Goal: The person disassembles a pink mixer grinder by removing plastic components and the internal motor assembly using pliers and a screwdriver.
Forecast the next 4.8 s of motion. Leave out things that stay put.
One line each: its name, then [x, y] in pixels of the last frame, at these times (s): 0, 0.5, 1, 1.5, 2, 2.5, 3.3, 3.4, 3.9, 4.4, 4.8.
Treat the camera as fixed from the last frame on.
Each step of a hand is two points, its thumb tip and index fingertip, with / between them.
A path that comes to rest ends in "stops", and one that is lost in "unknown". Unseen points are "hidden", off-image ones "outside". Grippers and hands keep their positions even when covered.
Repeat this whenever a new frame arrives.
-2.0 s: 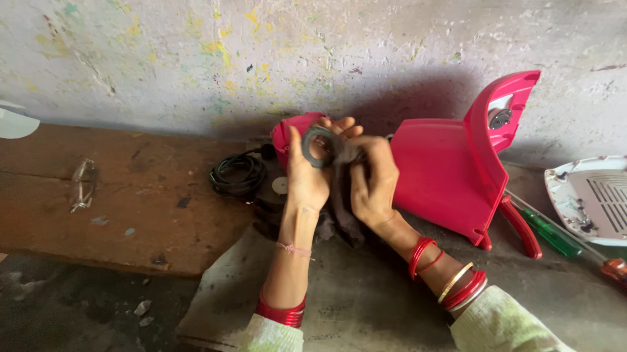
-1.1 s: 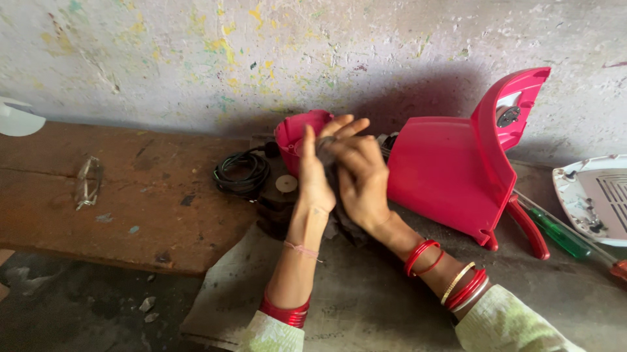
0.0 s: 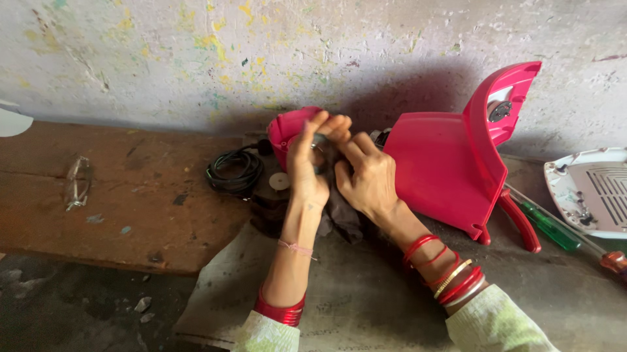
dark rubber ring: [319, 156] [315, 155] [311, 153] [312, 154] [323, 150] [331, 146] [312, 151] [314, 153] [325, 163] [324, 157] [323, 152]
dark brown cleaning rag: [340, 200] [331, 203] [337, 194] [332, 205] [327, 205] [333, 201] [340, 191] [343, 189] [344, 190] [340, 211] [338, 218]
left hand: [303, 122]/[325, 113] [299, 125]/[348, 118] [272, 123]/[325, 109] [270, 122]/[324, 112] [276, 119]/[344, 111] [291, 125]/[354, 121] [294, 135]/[306, 130] [312, 137]/[315, 134] [324, 132]/[323, 138] [295, 124]/[355, 120] [274, 126]/[334, 106]
right hand: [343, 162]/[338, 144] [335, 169]/[322, 144] [353, 163]/[341, 141] [347, 175]/[334, 164] [342, 183]/[322, 167] [342, 172]/[326, 149] [367, 164]/[362, 146] [368, 165]/[366, 149] [371, 165]/[362, 149] [333, 168]/[331, 144] [323, 182]/[321, 161]

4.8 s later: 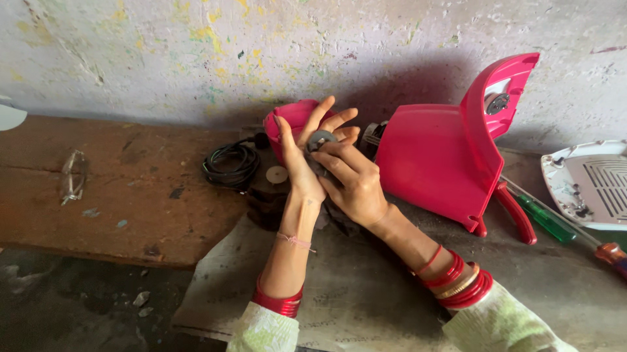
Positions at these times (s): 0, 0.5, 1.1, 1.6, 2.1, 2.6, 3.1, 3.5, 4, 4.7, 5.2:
dark rubber ring: [321, 145] [312, 146] [239, 154] [186, 161] [333, 141] [437, 117] [617, 153] [575, 187] stops
dark brown cleaning rag: [337, 210] [336, 211] [310, 206] [310, 209] [376, 215] stops
small off-white plastic disc: [276, 174] [276, 174] [276, 174] [276, 174] [276, 174] [276, 174] [276, 174] [276, 174] [276, 174] [272, 161] [511, 153]
left hand: [272, 119]/[332, 98] [273, 117]/[317, 104] [199, 176]/[189, 172] [196, 146]/[179, 144] [343, 139]/[339, 130] [351, 149]/[345, 133] [330, 137]/[328, 139] [303, 134]/[299, 127] [364, 179]/[360, 179] [363, 181]/[359, 174] [372, 185]/[369, 181]
right hand: [321, 175]/[319, 154] [327, 168]/[322, 153] [328, 173]/[325, 159] [326, 174]/[324, 161] [352, 144]/[348, 122] [443, 110]/[449, 93] outside outside [353, 170]/[340, 155] [283, 176]/[272, 150] [505, 167]/[517, 134]

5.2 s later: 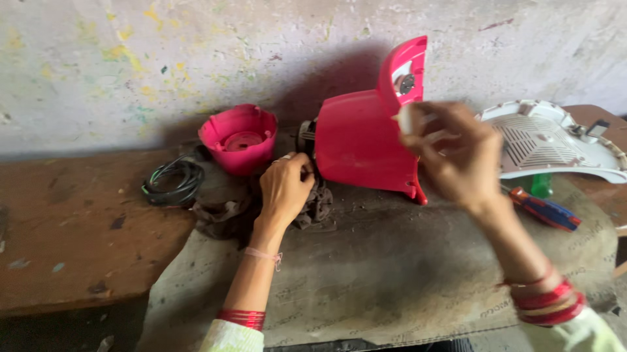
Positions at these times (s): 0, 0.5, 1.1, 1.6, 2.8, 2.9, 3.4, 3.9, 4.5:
dark brown cleaning rag: [313, 203] [313, 203] [313, 203] [313, 203] [260, 178] [264, 174] [282, 175] [269, 181] [241, 207]
small pink plastic cup-shaped cover: [240, 139] [240, 139] [240, 139] [240, 139] [233, 131] [230, 127] [229, 128] [241, 140] [234, 132]
small off-white plastic disc: [406, 120] [485, 139] stops
left hand: [312, 173]/[308, 170] [313, 173]/[306, 169] [305, 161]/[302, 155] [200, 149]/[199, 147] [204, 144]/[199, 139] [206, 144]/[205, 139] [233, 141]/[216, 117] [228, 140]/[205, 120] [208, 121]/[194, 113]
right hand: [411, 134]/[415, 103] [511, 143]/[528, 122] [528, 106]/[536, 91] [269, 201]/[263, 169] [256, 222]/[255, 206] [258, 221]/[256, 206] [260, 228]/[260, 212] [261, 232]/[265, 216] [271, 168]/[267, 159]

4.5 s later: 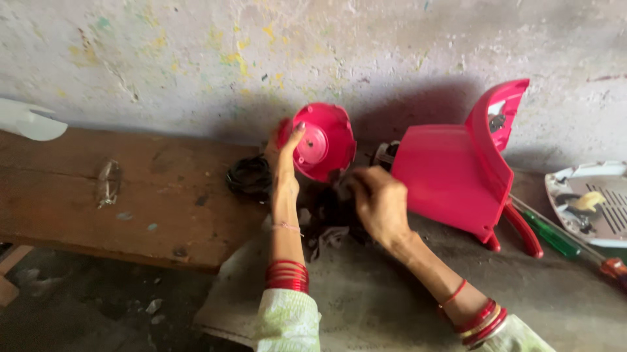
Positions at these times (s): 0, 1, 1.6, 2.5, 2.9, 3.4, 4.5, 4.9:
dark brown cleaning rag: [335, 210] [325, 219] [328, 219] [324, 211] [323, 222] [328, 220] [326, 224] [326, 230]
small pink plastic cup-shaped cover: [318, 143] [331, 153] [330, 153] [328, 155] [328, 152] [327, 158] [317, 153] [318, 157]
left hand: [300, 128]/[287, 120] [319, 139]/[313, 125] [309, 144]/[310, 126] [303, 140]/[308, 125] [291, 132]/[301, 134] [293, 135]/[303, 129] [276, 133]/[286, 133] [277, 133]/[289, 134]
right hand: [353, 182]/[350, 173] [339, 178]/[331, 165] [333, 168]/[323, 142] [334, 160]/[332, 141] [310, 169]/[299, 150] [327, 174]/[322, 165] [326, 207]/[316, 199] [318, 202]/[311, 192]

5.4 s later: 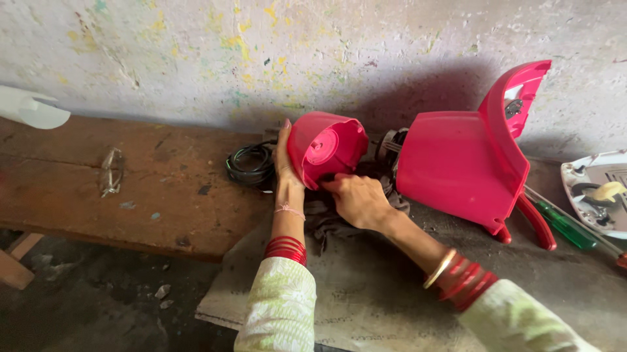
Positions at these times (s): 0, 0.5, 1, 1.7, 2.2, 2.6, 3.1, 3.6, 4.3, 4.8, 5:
dark brown cleaning rag: [331, 210] [340, 220] [337, 208] [336, 215] [339, 210] [336, 215] [337, 217] [337, 209] [341, 209] [339, 221] [340, 221]
left hand: [285, 121]/[298, 122] [287, 122]/[296, 122] [287, 122]/[297, 121] [293, 122]/[300, 124] [290, 120]/[300, 122] [292, 121]/[301, 125] [294, 124]/[303, 127] [295, 125]/[304, 127] stops
right hand: [338, 196]/[329, 191] [316, 181]/[316, 174] [326, 172]/[326, 163] [313, 169]/[316, 156] [340, 169]/[340, 164] [325, 168]/[320, 147] [333, 169]/[338, 159] [334, 161]/[330, 147] [346, 156]/[347, 140] [329, 174]/[319, 149] [332, 166]/[323, 137]

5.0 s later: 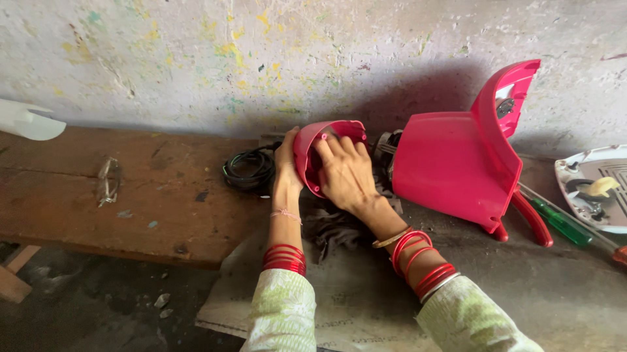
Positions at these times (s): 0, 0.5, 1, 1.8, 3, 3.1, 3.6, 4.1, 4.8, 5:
dark brown cleaning rag: [335, 225] [336, 223] [335, 216] [324, 211] [334, 227] [334, 226] [337, 220] [334, 213] [332, 225] [330, 223]
small pink plastic cup-shaped cover: [328, 154] [328, 157] [324, 155] [315, 145] [318, 147] [325, 147] [327, 142] [322, 139] [315, 149] [313, 148]
left hand: [294, 128]/[304, 132] [294, 130]/[302, 132] [287, 129]/[296, 131] [270, 132]/[288, 129] [276, 128]/[292, 125] [281, 128]/[293, 127] [288, 121]/[297, 122] [288, 122]/[295, 120] [269, 127]/[293, 123] [269, 125]/[288, 125]
right hand: [326, 170]/[316, 141] [324, 173]/[320, 138] [335, 166]/[340, 145] [314, 189]/[307, 168] [294, 198]/[308, 168] [297, 198]/[306, 166] [302, 200]/[314, 157] [323, 167]/[327, 157] [299, 196]/[306, 170] [295, 209]/[295, 167]

